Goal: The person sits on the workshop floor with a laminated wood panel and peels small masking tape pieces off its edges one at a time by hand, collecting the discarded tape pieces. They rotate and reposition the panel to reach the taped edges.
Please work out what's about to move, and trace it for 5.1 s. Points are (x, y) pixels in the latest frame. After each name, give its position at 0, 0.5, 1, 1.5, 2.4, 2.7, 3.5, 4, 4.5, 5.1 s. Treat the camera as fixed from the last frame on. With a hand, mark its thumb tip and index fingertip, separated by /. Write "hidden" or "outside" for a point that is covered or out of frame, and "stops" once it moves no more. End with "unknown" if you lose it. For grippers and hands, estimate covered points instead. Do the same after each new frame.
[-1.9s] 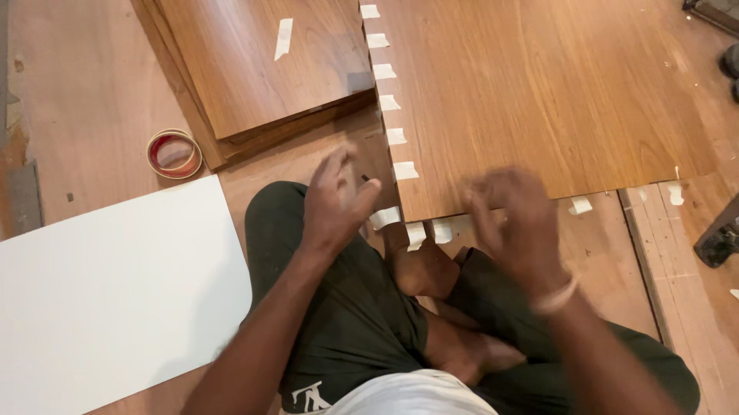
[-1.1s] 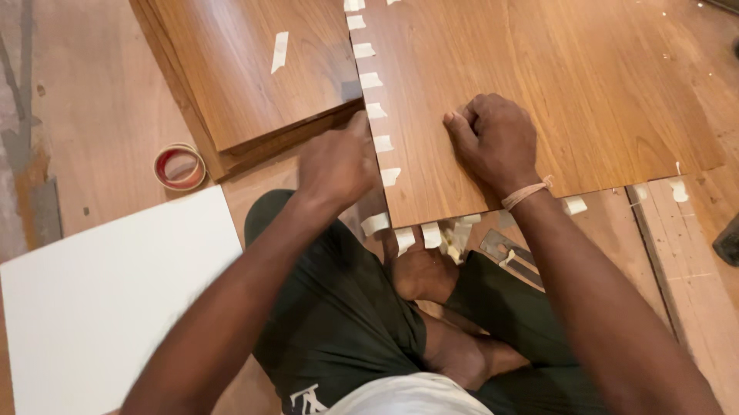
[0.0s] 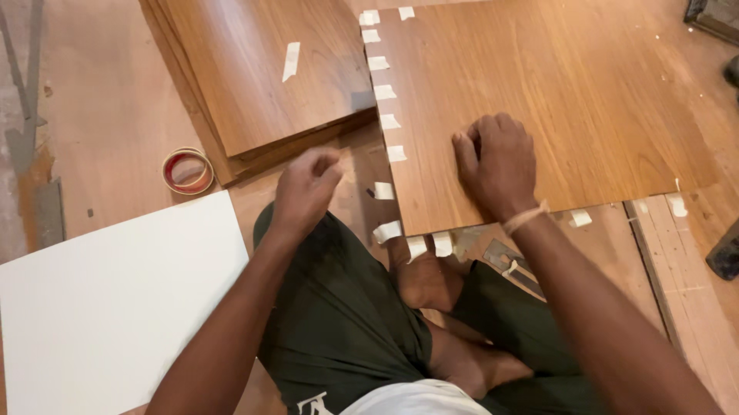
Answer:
laminated wood panel with taped edges: (533, 106) (532, 109) (507, 110) (519, 105) (518, 109) (516, 110) (505, 143) (501, 145) (502, 131) (495, 136)
left hand: (342, 164)/(336, 155) (417, 25)/outside (372, 155)/(338, 142) (436, 206)/(434, 179) (506, 236)/(522, 206) (492, 237)/(519, 202) (483, 232)/(501, 193) (483, 232)/(499, 192) (448, 223)/(461, 182) (452, 223)/(464, 183)
right hand: (456, 138)/(473, 145) (441, 185)/(456, 150) (540, 179)/(551, 147) (560, 227)/(562, 221) (550, 254)/(555, 250) (527, 294)/(537, 288) (518, 232)/(521, 224) (510, 279)/(503, 259) (490, 215)/(491, 207) (480, 213)/(487, 212)

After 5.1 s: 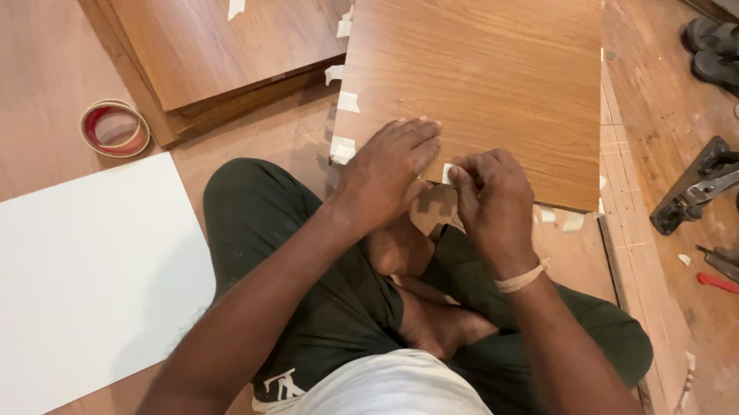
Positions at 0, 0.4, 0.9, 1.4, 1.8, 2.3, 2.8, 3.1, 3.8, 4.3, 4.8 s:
left hand: (425, 184)/(438, 140) (427, 185)/(439, 137) (392, 181)/(398, 128) (394, 182)/(401, 129) (395, 181)/(399, 129) (392, 184)/(400, 127) (391, 184)/(401, 130) (390, 182)/(399, 129) (385, 184)/(400, 129) (356, 137)/(334, 90) (357, 140)/(365, 158)
right hand: (454, 172)/(461, 171) (442, 234)/(446, 225) (429, 165)/(431, 158) (430, 165)/(433, 156) (425, 165)/(428, 162) (422, 207)/(422, 192) (419, 168)/(417, 164) (413, 165)/(416, 159) (413, 181)/(410, 168) (397, 259)/(394, 223) (382, 176)/(381, 168)

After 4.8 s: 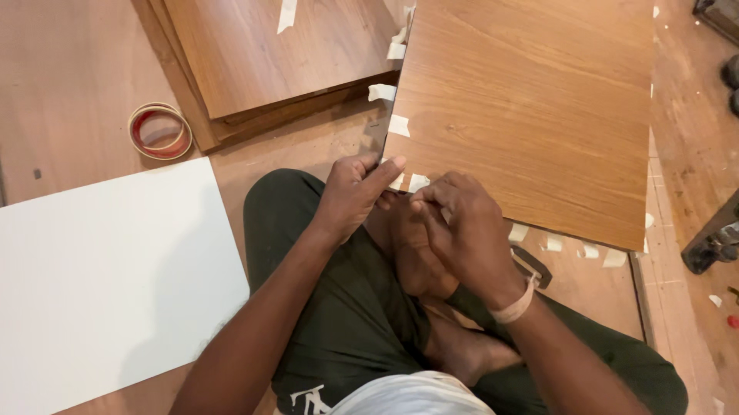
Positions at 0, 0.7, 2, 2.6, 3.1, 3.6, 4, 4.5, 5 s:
laminated wood panel with taped edges: (525, 108) (524, 107) (531, 101) (529, 97) stops
left hand: (399, 161)/(404, 178) (398, 161)/(405, 175) (392, 137)/(367, 124) (358, 82)/(351, 86) (383, 120)/(368, 118) (352, 125)/(346, 139) (383, 181)/(376, 167) (382, 187)/(379, 172) (386, 172)/(377, 169)
right hand: (425, 199)/(424, 192) (436, 181)/(438, 181) (445, 92)/(462, 106) stops

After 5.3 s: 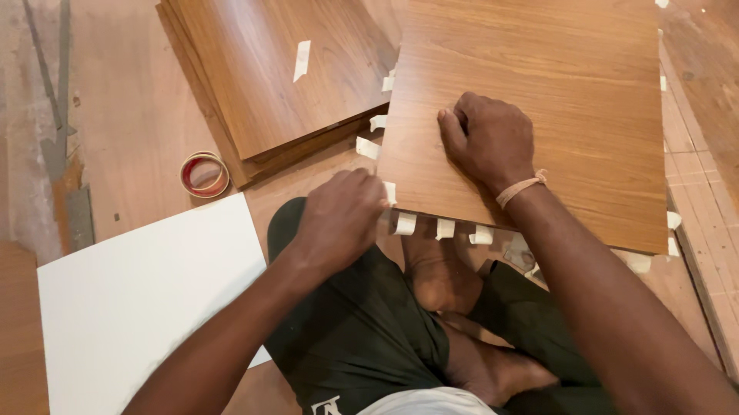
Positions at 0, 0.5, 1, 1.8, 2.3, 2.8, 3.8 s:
small masking tape piece: (389, 190) (389, 190) (389, 190) (389, 185) (371, 188) (355, 190) hidden
left hand: (384, 205)/(373, 198) (381, 217)/(377, 213) (382, 213)/(364, 190) (385, 196)/(369, 177) (385, 189)/(371, 189) (334, 191)/(323, 202) (401, 203)/(412, 208)

